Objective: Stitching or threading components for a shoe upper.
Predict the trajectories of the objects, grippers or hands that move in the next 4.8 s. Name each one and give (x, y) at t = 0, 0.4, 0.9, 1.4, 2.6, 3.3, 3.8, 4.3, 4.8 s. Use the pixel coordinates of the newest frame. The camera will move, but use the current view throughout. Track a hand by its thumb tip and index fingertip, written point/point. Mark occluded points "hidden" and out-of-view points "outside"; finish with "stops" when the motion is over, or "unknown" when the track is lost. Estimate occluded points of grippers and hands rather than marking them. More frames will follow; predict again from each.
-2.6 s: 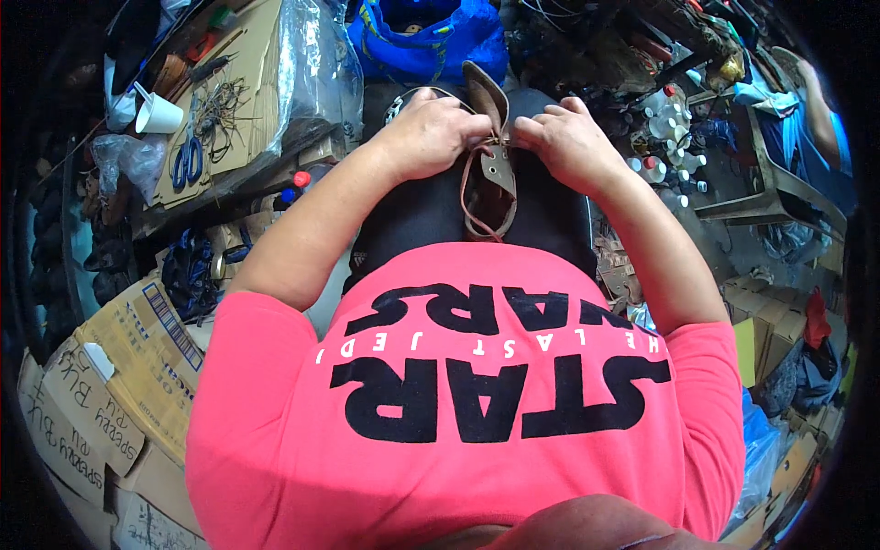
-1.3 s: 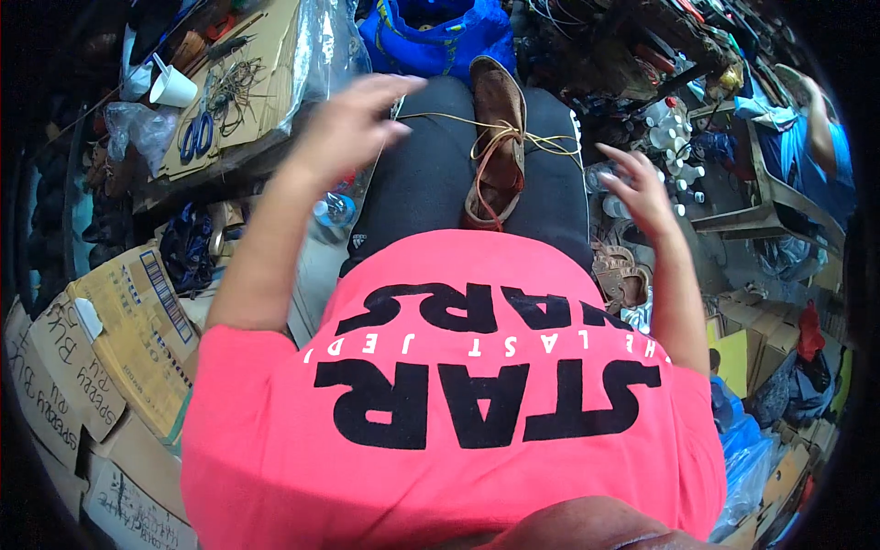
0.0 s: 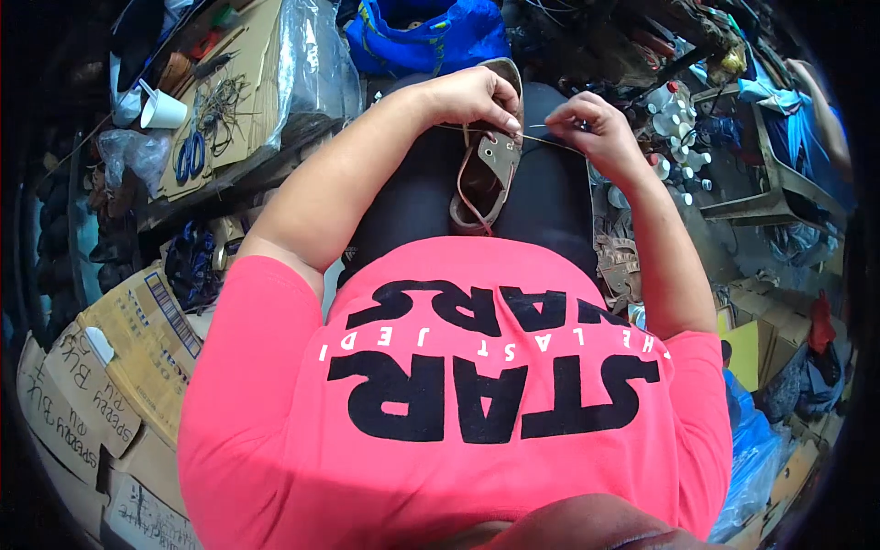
brown leather shoe upper: (492, 154) (491, 151) (490, 153) (496, 149) (488, 145) (488, 145) (511, 124) (510, 141) (501, 160)
tan stitching thread with needles: (542, 139) (534, 136) (527, 134) (519, 135) (514, 131) (528, 134) (410, 141) (410, 141) (525, 145)
left hand: (512, 133)/(505, 127) (514, 128)/(509, 124) (515, 128)/(508, 124) (509, 133)/(521, 130) (374, 96)/(368, 118) (347, 91)/(349, 103) (507, 200)/(499, 146) (500, 202)/(491, 170) (531, 131)/(532, 99)
right hand: (560, 128)/(557, 119) (543, 128)/(536, 122) (541, 131)/(535, 124) (540, 146)/(530, 140) (605, 94)/(595, 100) (631, 167)/(632, 154) (538, 115)/(548, 80) (527, 120)/(538, 122) (532, 158)/(547, 155)

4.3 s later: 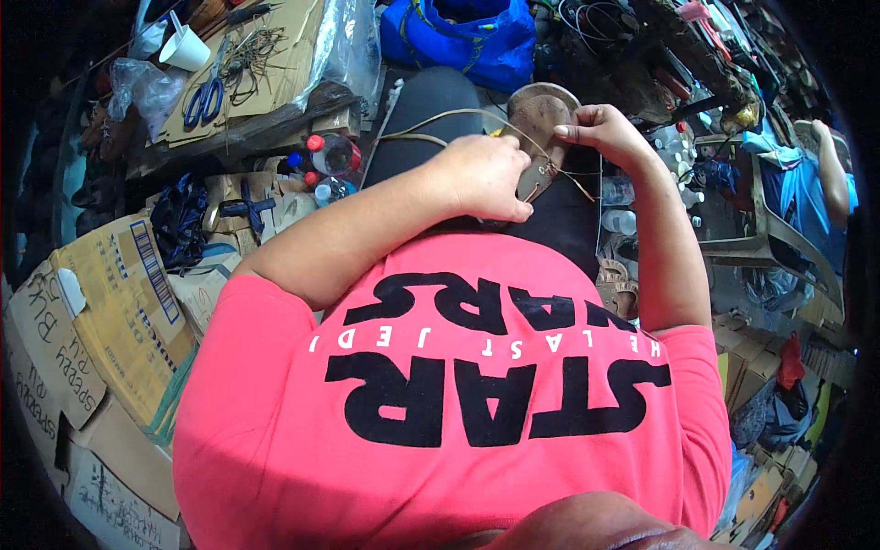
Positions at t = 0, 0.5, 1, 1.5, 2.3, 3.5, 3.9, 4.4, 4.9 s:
brown leather shoe upper: (538, 148) (526, 165) (526, 164) (527, 162) (526, 161) stops
tan stitching thread with needles: (465, 114) (551, 154) (559, 161) (553, 160) (544, 153) (542, 155) (542, 153) (539, 152) (546, 153)
left hand: (518, 204)/(511, 173) (554, 142)/(560, 113) (549, 137)/(553, 121) (542, 136)/(553, 136) (531, 124)/(553, 116) (510, 138)/(526, 140) (519, 143)/(531, 143) (518, 143)/(522, 135) (515, 141)/(510, 134)
right hand: (553, 132)/(561, 136) (554, 168)/(567, 167) (588, 183)/(590, 182) (576, 176)/(567, 161) (557, 163)/(554, 149) (576, 170)/(554, 153) (568, 168)/(553, 151) (550, 163)/(551, 149) (570, 172)/(576, 165)

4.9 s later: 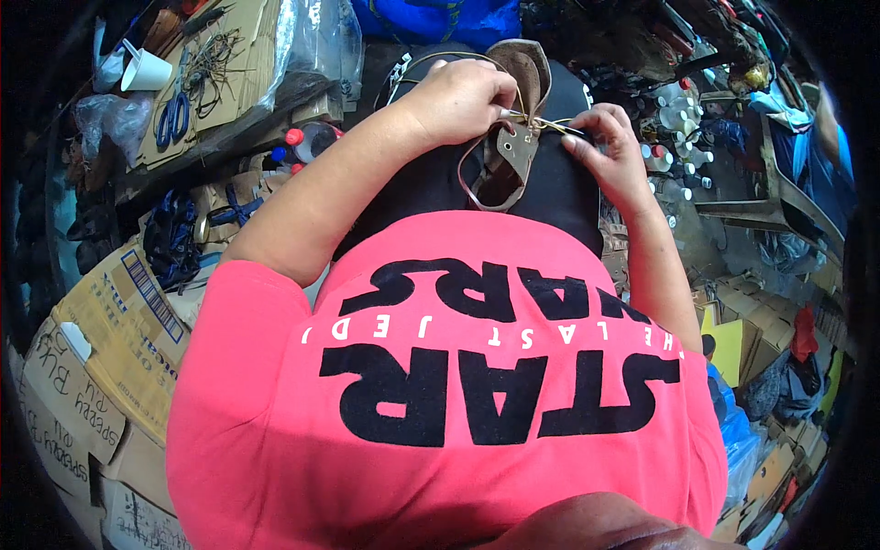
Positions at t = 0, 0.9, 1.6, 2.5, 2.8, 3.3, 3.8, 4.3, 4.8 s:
tan stitching thread with needles: (542, 122) (530, 113) (573, 125) (541, 131) (535, 121) (576, 132) (561, 122) (545, 121) (520, 112)
left hand: (506, 112)/(500, 104) (497, 115)/(504, 111) (474, 36)/(479, 46) (428, 116)/(445, 82) (340, 90)/(338, 95) (537, 100)/(532, 50) (532, 114)/(526, 106) (524, 115)/(530, 112) (518, 110)/(530, 98)
right hand: (569, 142)/(576, 134) (550, 127)/(550, 125) (668, 73)/(646, 61) (595, 159)/(599, 135) (617, 149)/(623, 145) (589, 126)/(587, 116) (561, 117)/(556, 110) (556, 131)/(547, 123) (548, 122)/(541, 117)

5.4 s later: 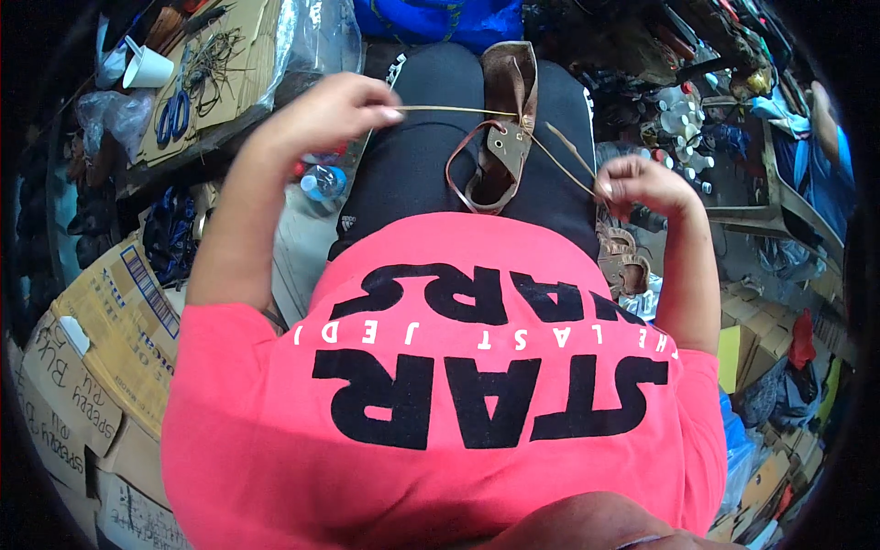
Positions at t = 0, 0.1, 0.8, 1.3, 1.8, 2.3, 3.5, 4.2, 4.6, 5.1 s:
brown leather shoe upper: (507, 132) (507, 132) (507, 132) (514, 94) (547, 102) (539, 92) (534, 110) (522, 100) (522, 125) (525, 122)
tan stitching thread with needles: (520, 121) (516, 117) (511, 115) (397, 123) (397, 123) (397, 123) (397, 123) (397, 123) (545, 120) (548, 121)
left hand: (396, 117)/(396, 109) (360, 94)/(347, 103) (335, 38)/(336, 69) (525, 192)/(503, 117) (505, 168)/(524, 125) (477, 103)/(503, 95) (514, 175)/(511, 151) (524, 155)/(507, 123) (552, 113)/(559, 77) (541, 99)/(552, 82)
right hand: (596, 181)/(595, 190) (605, 184)/(613, 191) (648, 127)/(635, 148) (546, 85)/(548, 36) (574, 111)/(573, 103) (560, 107)/(568, 106) (558, 107)/(569, 103) (546, 92)/(558, 83) (548, 138)/(564, 144) (579, 144)/(571, 128)

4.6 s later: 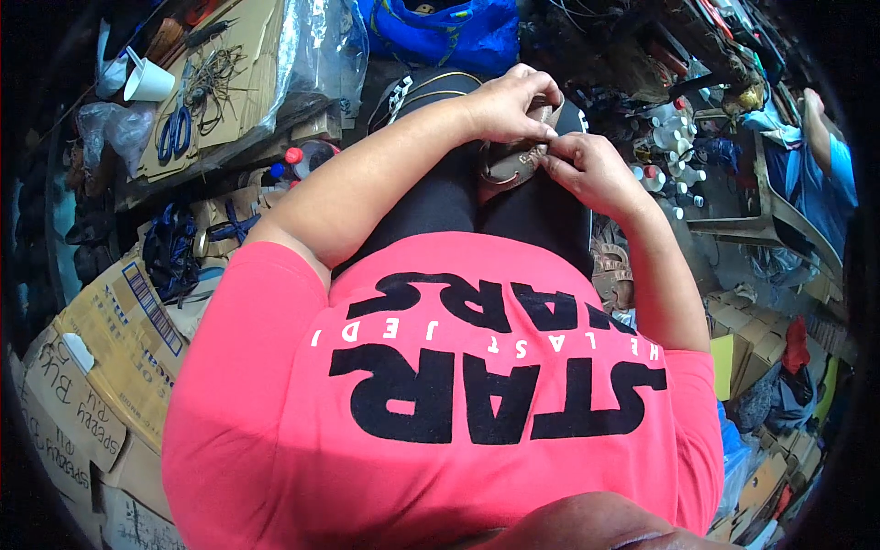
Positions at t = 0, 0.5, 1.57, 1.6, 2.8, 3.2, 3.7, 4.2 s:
tan stitching thread with needles: (542, 155) (545, 160) (535, 151) (534, 151) (505, 127) (525, 146) stops
left hand: (547, 137)/(555, 100) (536, 123)/(548, 105) (531, 138)/(551, 129) (531, 138)/(551, 129) (407, 83)/(444, 71) (501, 126)/(514, 121) (497, 125)/(513, 125) (492, 126)/(514, 130)
right hand: (544, 162)/(559, 167) (573, 169)/(566, 153) (564, 158)/(555, 146) (560, 156)/(553, 143) (564, 169)/(544, 151) (575, 162)/(547, 143) (574, 159)/(548, 142) (566, 157)/(547, 144)

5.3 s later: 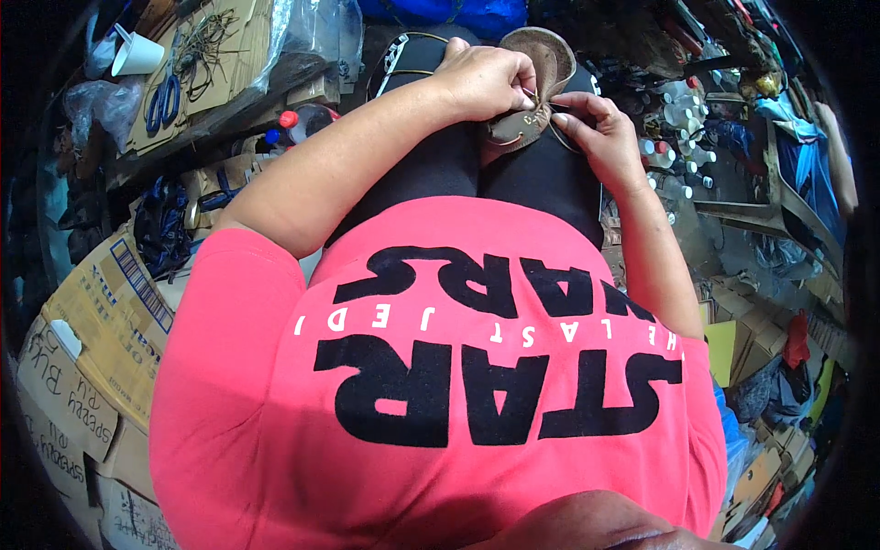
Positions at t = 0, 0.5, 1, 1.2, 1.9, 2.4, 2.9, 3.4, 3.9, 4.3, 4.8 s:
tan stitching thread with needles: (543, 110) (552, 112) (573, 110) (557, 105) (556, 100) (553, 112) (551, 113) (545, 103) (564, 111) (552, 108) (542, 95)
left hand: (526, 103)/(525, 93) (509, 93)/(507, 89) (530, 100)/(525, 94) (522, 97)/(517, 93) outside unknown
right hand: (557, 119)/(555, 100) (574, 122)/(579, 120) (620, 104)/(625, 100) (587, 108)/(588, 100) (703, 78)/(679, 70) (720, 263)/(724, 256) (581, 136)/(589, 119) (621, 134)/(618, 121) (578, 109)/(573, 100) (569, 124)/(563, 112) (558, 109)/(554, 102)

